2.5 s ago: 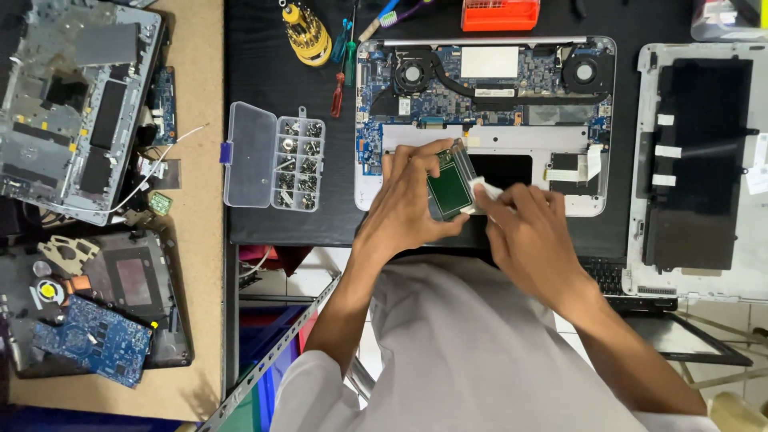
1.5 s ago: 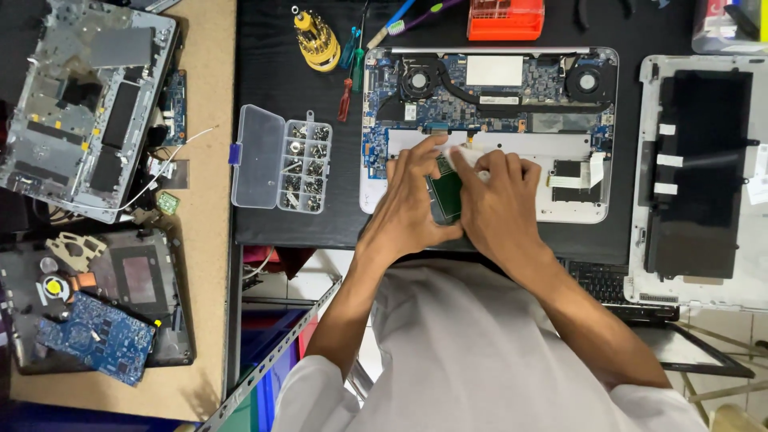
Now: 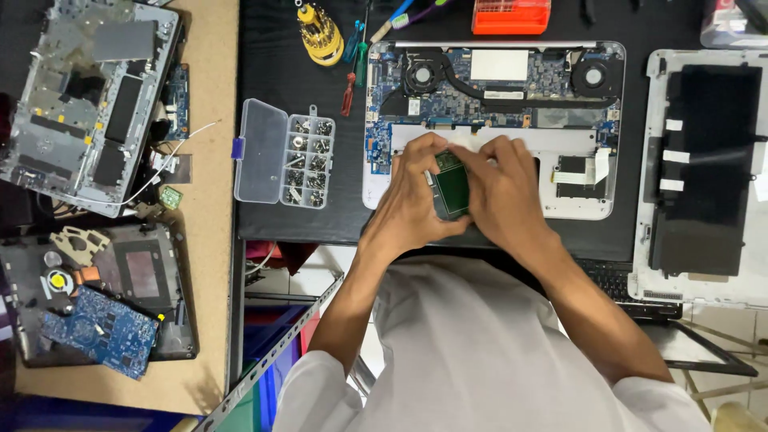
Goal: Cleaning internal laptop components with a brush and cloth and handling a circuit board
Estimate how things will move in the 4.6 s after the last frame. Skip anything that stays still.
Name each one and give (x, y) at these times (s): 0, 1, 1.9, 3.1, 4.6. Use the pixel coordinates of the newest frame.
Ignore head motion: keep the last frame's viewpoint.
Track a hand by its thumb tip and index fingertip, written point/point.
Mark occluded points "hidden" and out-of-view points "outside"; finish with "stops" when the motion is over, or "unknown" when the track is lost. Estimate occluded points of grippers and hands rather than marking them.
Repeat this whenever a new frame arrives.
laptop touchpad with green circuit board: (451, 185) (463, 179) (468, 190) stops
white cleaning cloth: hidden (521, 153) (501, 187) (502, 184) (505, 197)
left hand: (469, 216)/(442, 173) (486, 218)/(440, 165) (466, 228)/(479, 167) stops
right hand: (474, 168)/(452, 151) (528, 155)/(510, 130) (502, 202)/(497, 197) (498, 190)/(493, 186) (487, 193)/(493, 196)

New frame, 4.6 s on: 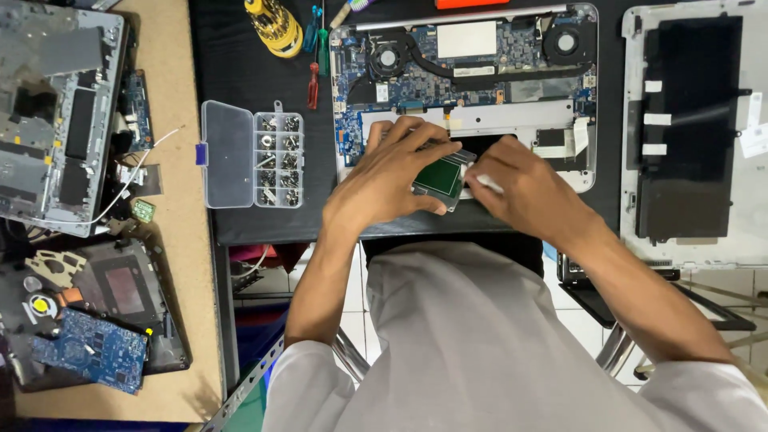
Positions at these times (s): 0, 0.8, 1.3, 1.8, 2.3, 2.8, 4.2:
laptop touchpad with green circuit board: (440, 174) (439, 174) (435, 154) stops
white cleaning cloth: (482, 180) (493, 164) (522, 152) (445, 180) (468, 176) (491, 169) (493, 186)
left hand: (446, 216)/(455, 155) (445, 219)/(454, 155) (452, 184)/(444, 110) (434, 190)/(426, 126) (435, 187)/(425, 134) (438, 187)/(427, 138) (436, 188)/(423, 147)
right hand: (464, 177)/(470, 180) (475, 166)/(479, 165) (498, 151)/(498, 146) (449, 178)/(438, 181) (464, 168)/(453, 169) (480, 168)/(464, 166) (494, 197)/(462, 179)

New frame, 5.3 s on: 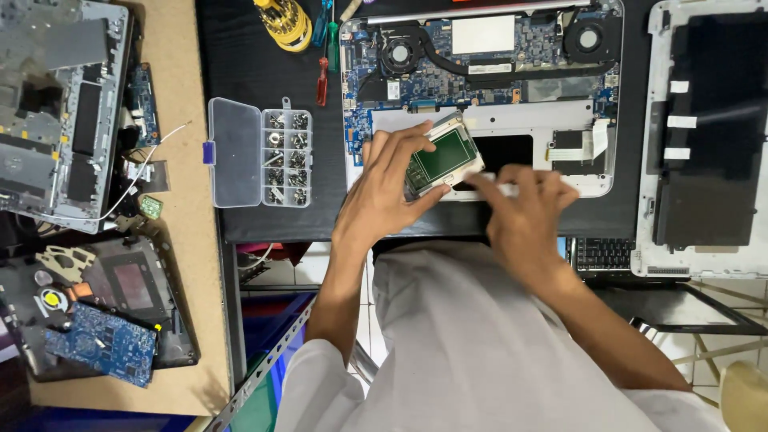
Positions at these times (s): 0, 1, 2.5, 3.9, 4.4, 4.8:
white cleaning cloth: (503, 188) (471, 188) (466, 183) (503, 167) (501, 180) (474, 187)
right hand: (503, 196)/(475, 182) (485, 198)/(454, 185) (478, 210)/(452, 184) (500, 171)/(472, 154) (505, 196)/(475, 176) (485, 203)/(454, 185)

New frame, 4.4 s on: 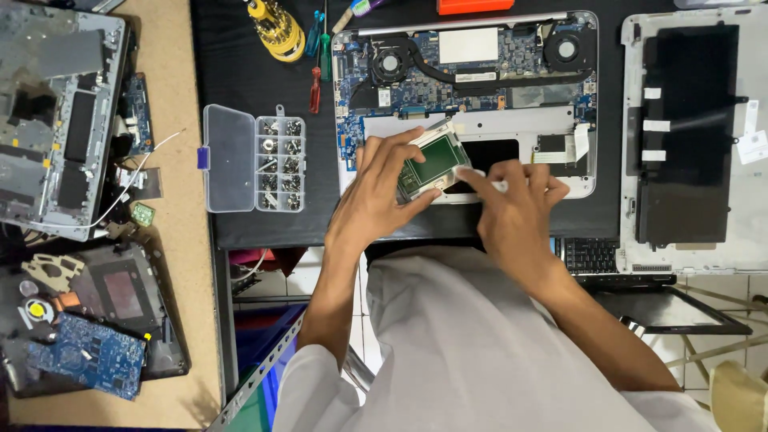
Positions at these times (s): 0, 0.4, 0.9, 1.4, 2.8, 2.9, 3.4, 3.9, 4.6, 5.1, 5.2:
white cleaning cloth: (490, 182) (464, 190) (481, 194) (510, 187) (462, 170) (463, 170) (465, 184) (463, 188) (458, 192) (464, 191) (478, 172)
left hand: (437, 195)/(423, 164) (433, 195)/(423, 163) (435, 194)/(423, 163) (433, 194)/(423, 162) (456, 179)/(418, 139) (453, 197)/(418, 133) (423, 196)/(449, 130) stops
right hand: (494, 198)/(464, 179) (474, 205)/(444, 188) (483, 217)/(455, 189) (508, 201)/(475, 183) (470, 173)/(449, 168) (471, 173)/(449, 170) (462, 184)/(442, 188) (462, 193)/(441, 195) (463, 193)/(439, 199) (468, 191)/(443, 199) (474, 175)/(453, 177)

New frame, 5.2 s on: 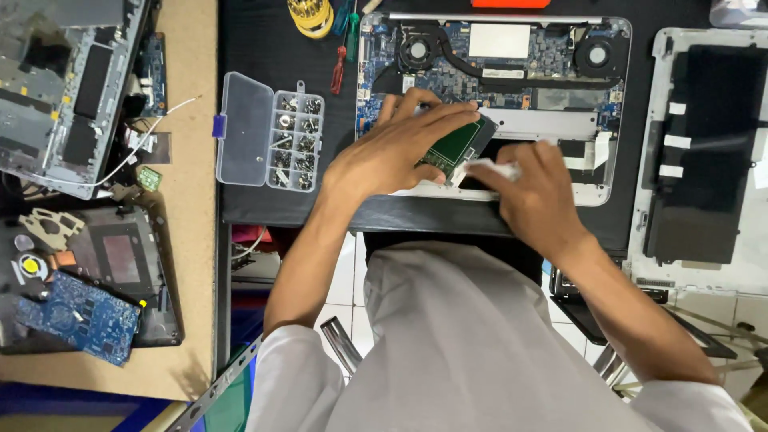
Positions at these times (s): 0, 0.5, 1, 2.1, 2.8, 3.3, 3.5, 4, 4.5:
laptop touchpad with green circuit board: (454, 143) (456, 141) (455, 143) (457, 144) (467, 141) stops
white cleaning cloth: (498, 169) (500, 167) (498, 170) (492, 169) (542, 191) (483, 183) (470, 183) (472, 184) (464, 177)
left hand: (443, 188)/(475, 122) (445, 187)/(478, 121) (443, 187)/(478, 122) (438, 196)/(478, 120) (452, 194)/(487, 102) (445, 188)/(464, 106) (444, 187)/(462, 108) (450, 188)/(455, 146) (447, 184)/(440, 161)
right hand: (494, 171)/(472, 172) (503, 170)/(475, 171) (498, 174)/(474, 175) (501, 171)/(475, 172) (529, 185)/(531, 161) (490, 190)/(471, 187) (473, 192)/(454, 188) (485, 189)/(458, 187) (472, 184)/(448, 180)

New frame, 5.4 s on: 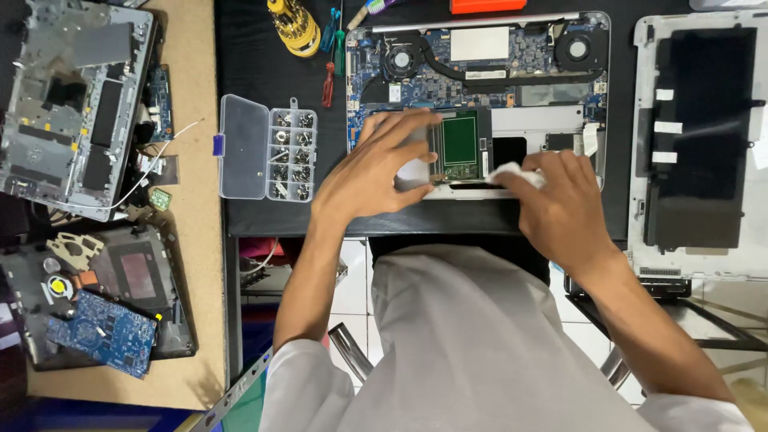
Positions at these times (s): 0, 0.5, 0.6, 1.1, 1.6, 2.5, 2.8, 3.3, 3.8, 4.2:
laptop touchpad with green circuit board: (461, 146) (460, 147) (459, 149) (493, 127) (469, 153) (443, 143) stops
white cleaning cloth: (516, 175) (487, 165) (485, 175) (524, 178) (510, 205) (477, 165) (483, 170) (494, 163) (459, 187) (514, 145)
left hand: (433, 191)/(429, 164) (432, 195)/(440, 118) (431, 194)/(441, 115) (469, 199)/(450, 89) (469, 153)/(457, 115) (442, 177)/(447, 119) (431, 185)/(448, 119) (432, 185)/(444, 120) (432, 187)/(441, 119) (428, 191)/(441, 117)
right hand: (528, 183)/(504, 182) (504, 158)/(479, 153) (500, 164)/(478, 165) (539, 133)/(535, 149) (503, 154)/(500, 160) (480, 172)/(466, 167) (480, 174)/(466, 171) (487, 173)/(472, 162) (461, 196)/(439, 192) (520, 156)/(491, 147)

